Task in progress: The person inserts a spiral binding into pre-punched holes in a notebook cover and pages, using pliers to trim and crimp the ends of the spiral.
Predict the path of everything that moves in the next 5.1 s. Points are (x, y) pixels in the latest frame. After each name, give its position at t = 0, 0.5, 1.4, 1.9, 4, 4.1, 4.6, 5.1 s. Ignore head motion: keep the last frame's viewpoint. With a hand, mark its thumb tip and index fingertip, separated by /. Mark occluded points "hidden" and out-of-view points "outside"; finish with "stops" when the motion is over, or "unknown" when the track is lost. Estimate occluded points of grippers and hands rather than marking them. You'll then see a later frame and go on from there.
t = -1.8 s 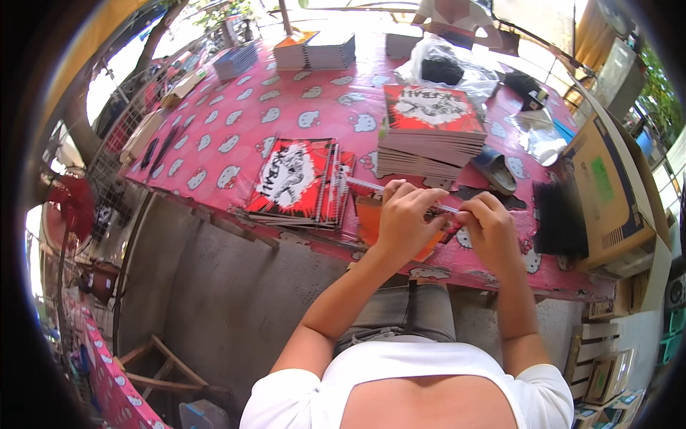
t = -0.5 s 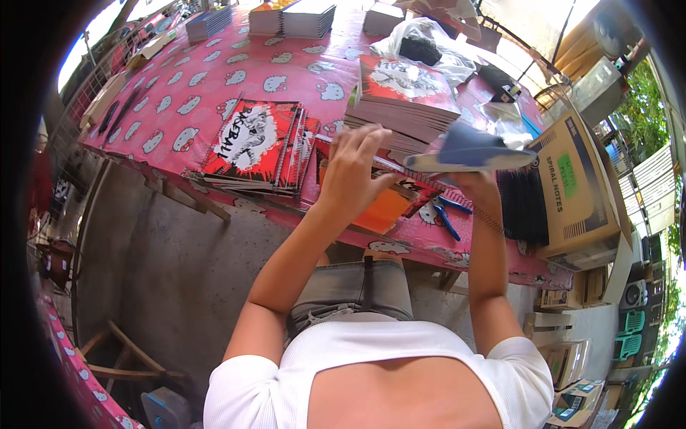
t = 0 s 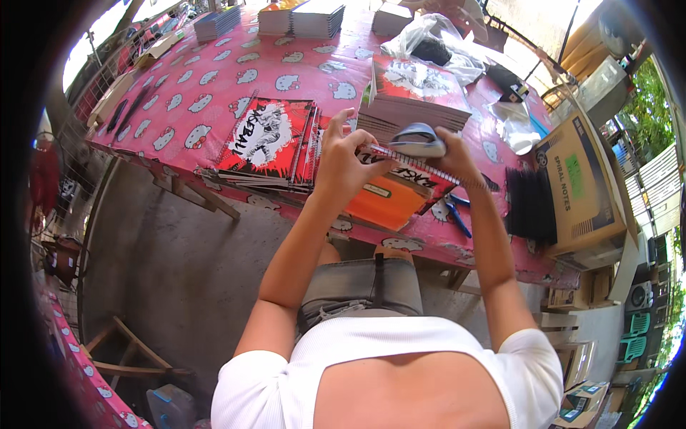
blue slide sandal: (417, 142) (424, 120) (487, 164) stops
blue-handled pliers: (454, 208) (454, 208) (454, 208) (431, 246) (485, 216) stops
red baseball notebook: (402, 177) (395, 175) (378, 122) (378, 171) (266, 131) stops
red baseball notebook: (417, 80) (417, 80) (417, 80) (417, 80) (388, 129) (396, 150) (405, 171) (412, 171)
black spiral coil: (434, 171) (434, 171) (394, 137) (408, 197) hidden hidden hidden hidden
left hand: (393, 166)/(371, 145) (367, 151)/(345, 126) (380, 173)/(361, 159) (399, 232)/(396, 221) (330, 110)/(344, 117) (347, 129)/(344, 113) (367, 153)/(342, 119) (401, 171)/(378, 123)
right hand: (426, 157)/(425, 134) (407, 149)/(401, 126) (462, 201)/(481, 183) (433, 264)/(445, 230) (387, 174)/(379, 154) (422, 185)/(431, 165) (421, 208)/(431, 194) (506, 177)/(513, 177)

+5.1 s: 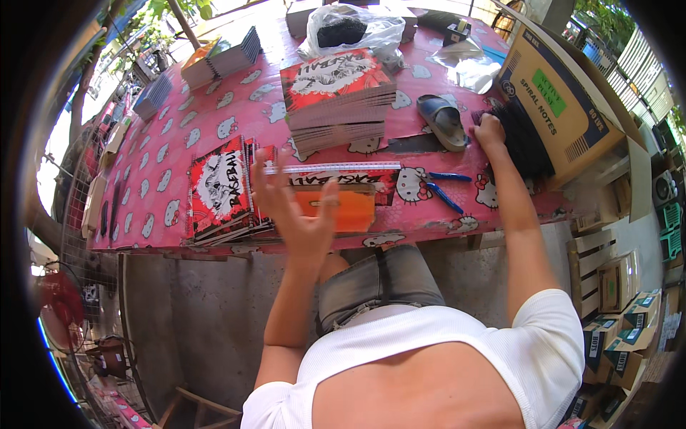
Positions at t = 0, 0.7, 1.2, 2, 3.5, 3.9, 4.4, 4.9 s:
blue slide sandal: (443, 121) (443, 121) (443, 121) (443, 121) (439, 113) (406, 140) (433, 121) (341, 141)
red baseball notebook: (338, 177) (328, 178) (326, 179) (324, 184) (332, 184) (331, 185) (336, 186) (329, 183)
black spiral coil: hidden (428, 165) (430, 165) (409, 173) (422, 172) stops
left hand: (328, 181)/(280, 150) (384, 174)/(376, 167) (384, 174)/(374, 160) (376, 180)/(366, 171) (365, 188)/(354, 164) (369, 180)/(352, 167) (353, 176)/(330, 162) (319, 175)/(287, 161)
right hand: (474, 121)/(482, 118) (409, 170)/(412, 156) (405, 175)/(405, 168) (389, 173)/(393, 165) (429, 137)/(446, 121) (416, 151)/(411, 135) (399, 151)/(390, 129) (372, 149)/(357, 122)

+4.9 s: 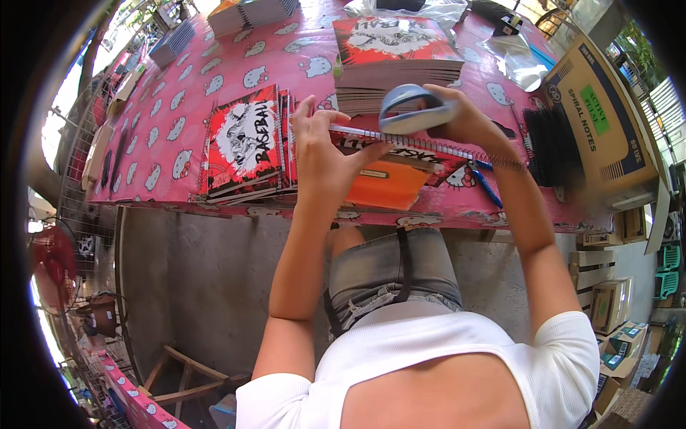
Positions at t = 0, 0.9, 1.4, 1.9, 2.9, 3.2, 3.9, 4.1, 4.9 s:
blue slide sandal: (416, 108) (514, 55) (479, 106) stops
blue-handled pliers: (480, 177) (480, 177) (483, 176) (437, 218) (476, 176) (481, 169) stops
red baseball notebook: (384, 152) (398, 155) (359, 156) (361, 152) (242, 143) stops
red baseball notebook: (393, 40) (393, 40) (393, 40) (393, 40) (401, 36) (377, 110) (391, 153) (409, 149) (377, 159)
black spiral coil: (450, 150) (450, 150) (410, 156) (405, 163) hidden hidden hidden hidden hidden
black spiral coil: hidden hidden hidden hidden hidden hidden hidden (531, 118) (521, 171)
left hand: (373, 141)/(339, 119) (336, 122)/(329, 114) (408, 206)/(412, 200) (397, 201)/(402, 190) (219, 139)/(204, 144) (320, 112)/(317, 103) (342, 163)/(296, 133) (387, 148)/(315, 97) (443, 169)/(445, 156)
right hand: (437, 125)/(425, 92) (499, 81)/(513, 82) (483, 181)/(492, 163) (439, 231)/(441, 200) (384, 66)/(383, 53) (408, 167)/(405, 146) (425, 198)/(458, 151) (522, 117)/(526, 108) (477, 166)/(475, 152)

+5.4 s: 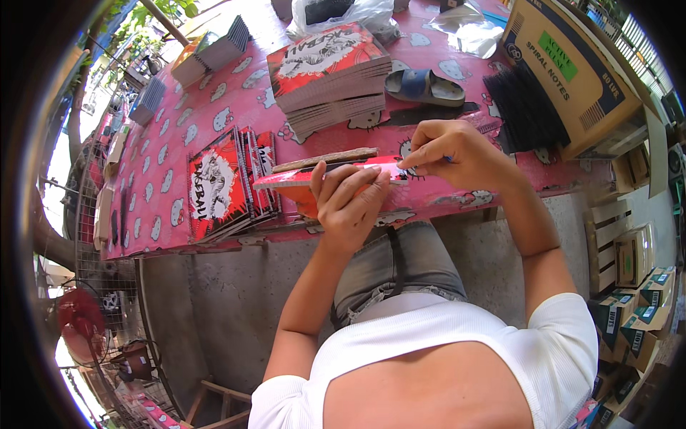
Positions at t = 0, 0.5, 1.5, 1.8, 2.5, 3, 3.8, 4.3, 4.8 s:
blue slide sandal: (424, 88) (424, 88) (430, 75) (460, 77) (408, 88) (324, 117) (436, 71) (432, 77) (432, 77)
blue-handled pliers: (446, 151) (446, 151) (446, 151) (446, 151) (446, 151) (446, 151) (446, 151) (445, 139) (385, 228)
red baseball notebook: (328, 175) (326, 169) (342, 162) (342, 163) (337, 167) (328, 166) (312, 150) (317, 166) (307, 179)
black spiral coil: (445, 159) (421, 151) (431, 158) (431, 158) (431, 158) (431, 158) (308, 147) (366, 178) (353, 173)
left hand: (384, 185)/(386, 173) (373, 159)/(367, 148) (364, 146)/(334, 129) (369, 152)/(346, 145) (335, 158)/(304, 143) (308, 156)/(272, 141) (245, 154)/(236, 149) (347, 216)/(340, 207) (353, 216)/(345, 206)
right hand: (425, 171)/(406, 166) (410, 148)/(409, 133) (442, 94)/(448, 74) (419, 119)/(402, 90) (384, 119)/(369, 97) (348, 126)/(330, 106) (446, 86)/(462, 75) (440, 155)/(444, 131) (396, 240)/(391, 205)

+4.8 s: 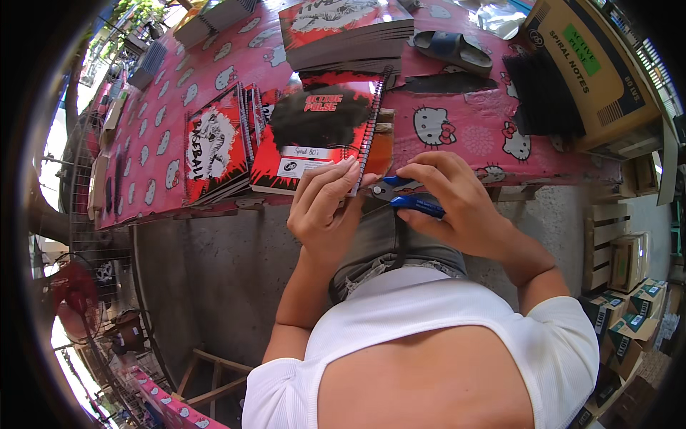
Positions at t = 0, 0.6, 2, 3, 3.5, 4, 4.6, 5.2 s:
blue-handled pliers: (403, 193) (449, 98) hidden (497, 108) stops
red baseball notebook: (318, 134) (172, 129) (219, 136) stops
left hand: (365, 179)/(358, 166) (86, 180)/(95, 173) (531, 288)/(551, 292) (488, 190)/(500, 177) (504, 207)/(515, 194) (514, 269)/(527, 266) (525, 289)/(533, 299) (492, 199)/(508, 188)
right hand: (410, 208)/(408, 170) (443, 97)/(462, 87) (433, 59)/(439, 50) stops

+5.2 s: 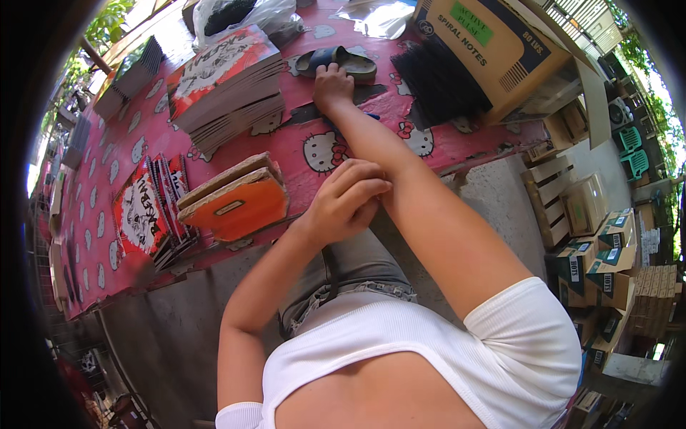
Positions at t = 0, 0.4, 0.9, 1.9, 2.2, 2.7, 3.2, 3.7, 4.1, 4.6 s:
left hand: (387, 212)/(399, 196) (378, 201)/(388, 195) (393, 217)/(410, 212) (442, 294)/(458, 293) (412, 239)/(433, 224) (437, 280)/(456, 276) (429, 269)/(452, 269) (401, 244)/(450, 229) (399, 257)/(440, 233) (268, 173)/(239, 144)
right hand: (320, 82)/(324, 72) (320, 82)/(324, 73) (321, 82)/(324, 73) (323, 81)/(326, 73) (322, 81)/(324, 75) (328, 84)/(330, 74) (322, 89)/(328, 76) (323, 85)/(325, 76) (327, 78)/(329, 72) (210, 105)/(206, 100)

